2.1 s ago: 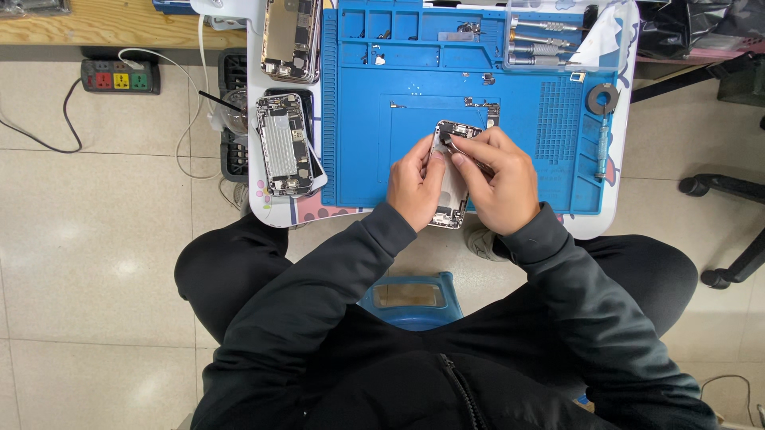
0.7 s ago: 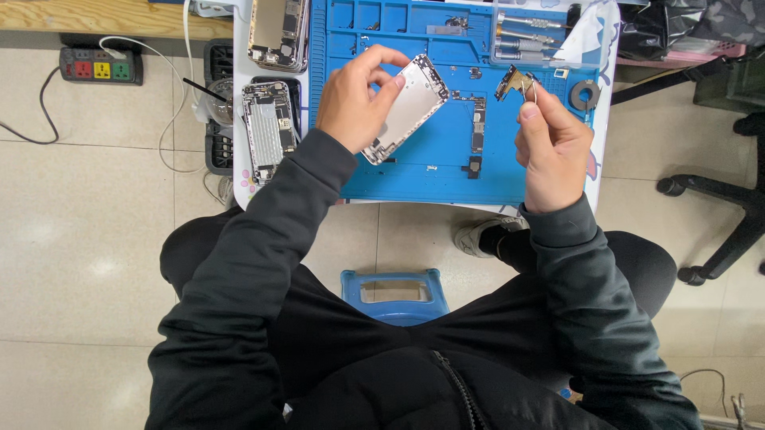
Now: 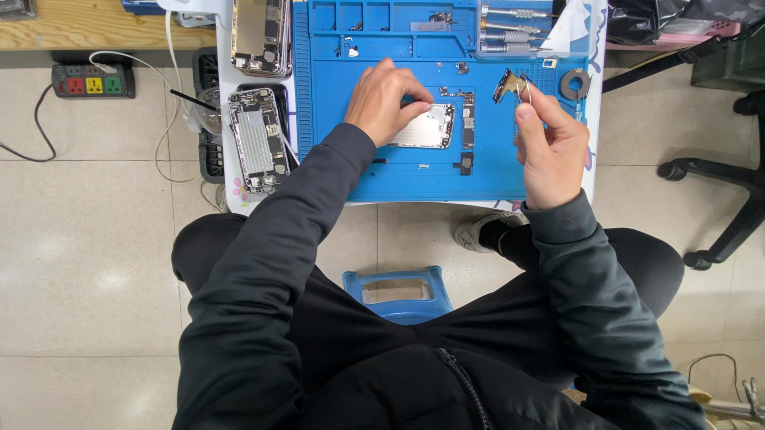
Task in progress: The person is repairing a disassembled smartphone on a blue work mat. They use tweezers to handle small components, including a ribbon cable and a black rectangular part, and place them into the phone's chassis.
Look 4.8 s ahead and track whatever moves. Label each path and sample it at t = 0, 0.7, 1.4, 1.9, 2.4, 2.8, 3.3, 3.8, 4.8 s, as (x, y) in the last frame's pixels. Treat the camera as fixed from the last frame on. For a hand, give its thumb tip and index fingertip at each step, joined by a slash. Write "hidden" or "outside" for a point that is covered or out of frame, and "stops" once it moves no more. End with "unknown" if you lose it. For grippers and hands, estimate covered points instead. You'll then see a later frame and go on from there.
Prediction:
black flex cable part: (508, 85) (485, 101) (398, 107) (399, 111) (404, 113) (407, 118) (417, 126) (415, 120) (417, 127)
metal tweezers: (527, 94) (495, 110) (437, 153) (456, 137) (460, 142) (461, 147) (463, 152) (462, 148) (455, 146)
left hand: (431, 103)/(430, 102) (454, 126)/(464, 96) (413, 118)/(417, 108) (418, 125)/(426, 119) (423, 129)/(431, 129) (425, 129)/(433, 137) (427, 142)/(435, 148) (427, 136)/(434, 144) (426, 128)/(426, 123)
right hand: (523, 110)/(522, 86) (493, 121)/(493, 99) (416, 145)/(412, 113) (439, 125)/(426, 120) (438, 128)/(428, 123) (438, 134)/(429, 131) (443, 142)/(434, 146) (442, 141)/(434, 141) (440, 131)/(427, 122)

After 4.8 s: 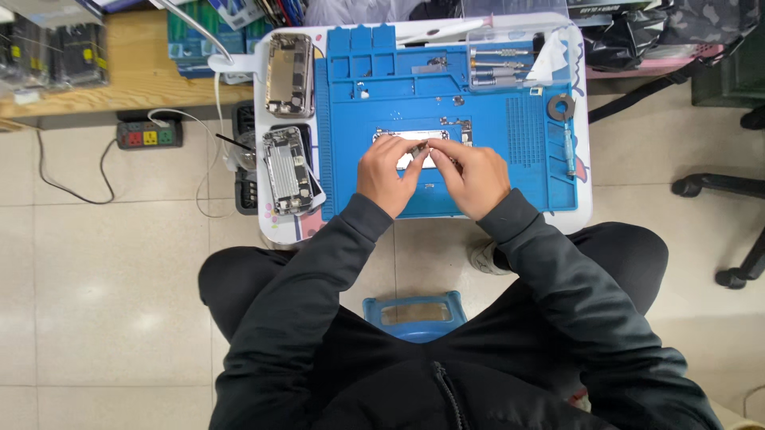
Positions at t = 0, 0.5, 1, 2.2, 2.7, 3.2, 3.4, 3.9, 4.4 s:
black flex cable part: (420, 148) (427, 137) (418, 135) (418, 118) (420, 118) (417, 146) (410, 147) (400, 132) (398, 125)
metal tweezers: (453, 162) (458, 150) hidden hidden hidden (453, 151) (451, 151) stops
left hand: (426, 148)/(426, 144) (426, 135)/(435, 133) (419, 133)/(425, 130) (424, 110)/(415, 114) (426, 108)/(420, 116) (422, 138)/(429, 134) (418, 145)/(420, 145) (420, 136)/(425, 140) (419, 129)/(424, 141)
right hand: (439, 150)/(428, 144) (442, 140)/(426, 128) (432, 137)/(413, 128) (438, 107)/(422, 104) (435, 111)/(427, 104) (436, 137)/(420, 126) (429, 143)/(415, 132) (425, 138)/(413, 132) (429, 127)/(414, 122)

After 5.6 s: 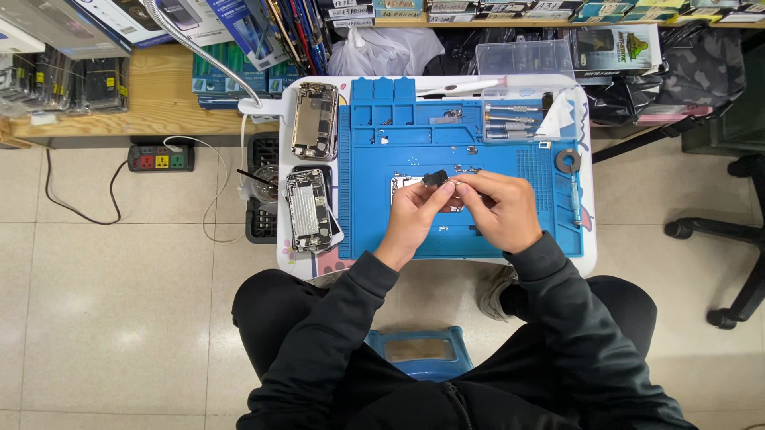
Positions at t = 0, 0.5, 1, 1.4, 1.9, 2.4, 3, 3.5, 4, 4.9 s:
right hand: (464, 181)/(449, 183) (460, 185)/(446, 183) (478, 190)/(461, 183) (474, 196)/(462, 193) (470, 191)/(457, 190) (468, 192)/(458, 193) (473, 187)/(460, 193) (471, 195)/(464, 193) (461, 189)/(449, 181) (468, 188)/(456, 182)

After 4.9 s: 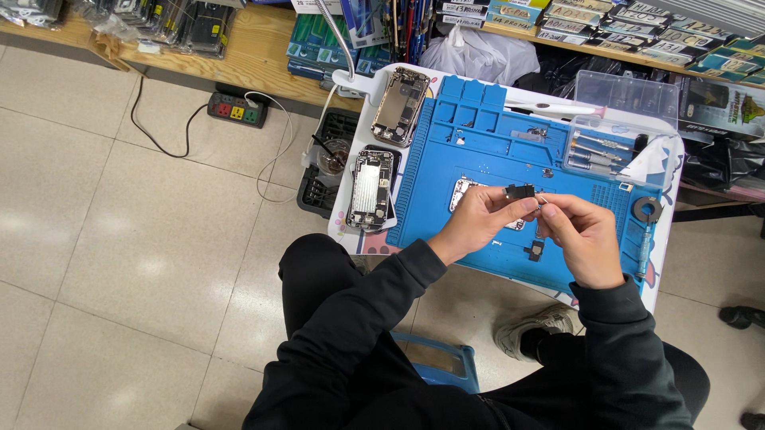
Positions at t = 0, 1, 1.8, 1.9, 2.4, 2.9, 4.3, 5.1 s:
black flex cable part: (520, 192) (523, 188) (521, 189) (522, 189) (522, 191) (523, 193) (516, 212) (533, 201)
metal tweezers: (561, 214) (557, 214) (555, 214) (556, 214) (555, 216) (557, 218) (548, 235) (563, 231)
left hand: (537, 204)/(540, 202) (530, 205)/(539, 197) (529, 206)/(539, 196) (529, 205)/(539, 197) (528, 207)/(540, 198) (529, 209)/(540, 199) (519, 225)/(521, 233) (551, 213)/(551, 223)
right hand: (545, 206)/(533, 198) (545, 209)/(536, 193) (541, 211)/(534, 195) (540, 212)/(534, 198) (537, 215)/(534, 199) (539, 216)/(535, 202) (534, 233)/(526, 224) (550, 222)/(540, 210)

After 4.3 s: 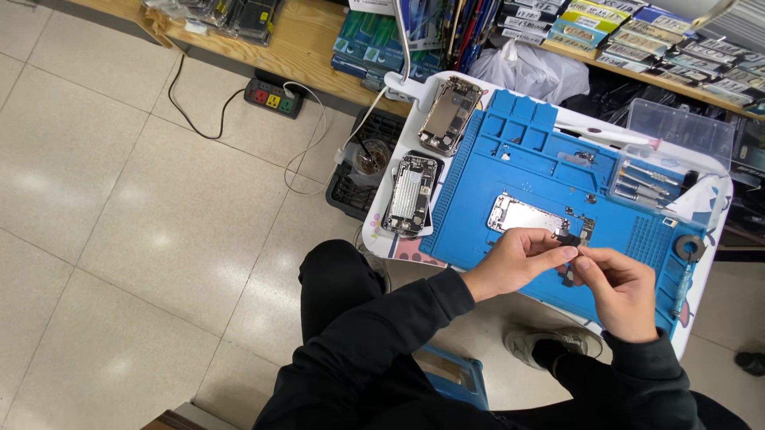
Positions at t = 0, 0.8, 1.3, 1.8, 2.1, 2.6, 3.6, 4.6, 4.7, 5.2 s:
black flex cable part: (568, 240) (589, 232) (582, 224) (581, 220) stops
metal tweezers: (595, 266) (614, 265) (610, 255) (608, 249) (606, 253) (608, 252) (605, 257) (609, 255) (608, 257) (613, 254)
left hand: (570, 254)/(570, 262) (608, 247)/(605, 256) (594, 237)/(592, 245) (601, 235)/(597, 243) (597, 236)/(594, 242) (597, 236)/(593, 240) (584, 235)/(579, 241) (593, 233)/(587, 241) stops
right hand: (581, 262)/(572, 252) (601, 254)/(592, 241) (595, 245)/(587, 234) (591, 237)/(582, 229) (589, 239)/(582, 227) (589, 239)/(582, 228) (587, 243)/(579, 233) (589, 243)/(579, 231) (588, 244)/(580, 233) (597, 240)/(585, 229)

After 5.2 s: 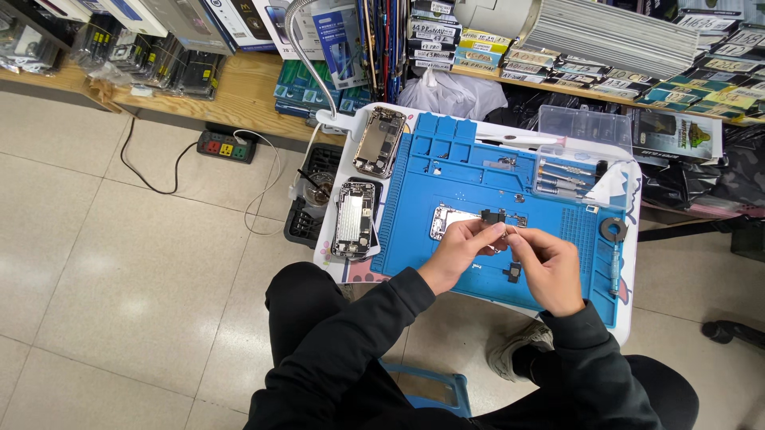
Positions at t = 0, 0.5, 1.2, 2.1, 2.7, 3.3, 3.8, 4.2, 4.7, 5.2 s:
black flex cable part: (493, 217) (495, 219) (490, 224) (496, 221) (496, 224) (498, 226) (496, 223) (503, 232) (500, 228) (495, 224)
metal tweezers: (528, 244) (528, 244) (527, 249) (530, 248) (533, 249) (536, 254) (534, 251) (539, 257) (536, 257) (531, 250)
left hand: (505, 225)/(509, 236) (508, 229)/(505, 239) (506, 233)/(503, 244) (511, 233)/(510, 241) (510, 234)/(509, 240) (514, 238)/(514, 244) (515, 236)/(514, 242) (521, 244)/(521, 248) (515, 240)/(515, 246) (508, 234)/(511, 242)
right hand: (513, 233)/(501, 225) (511, 238)/(500, 230) (510, 241)/(498, 236) (512, 241)/(499, 235) (514, 240)/(503, 234) (517, 244)/(506, 236) (514, 243)/(504, 236) (516, 252)/(509, 245) (516, 247)/(509, 240) (509, 244)/(502, 237)

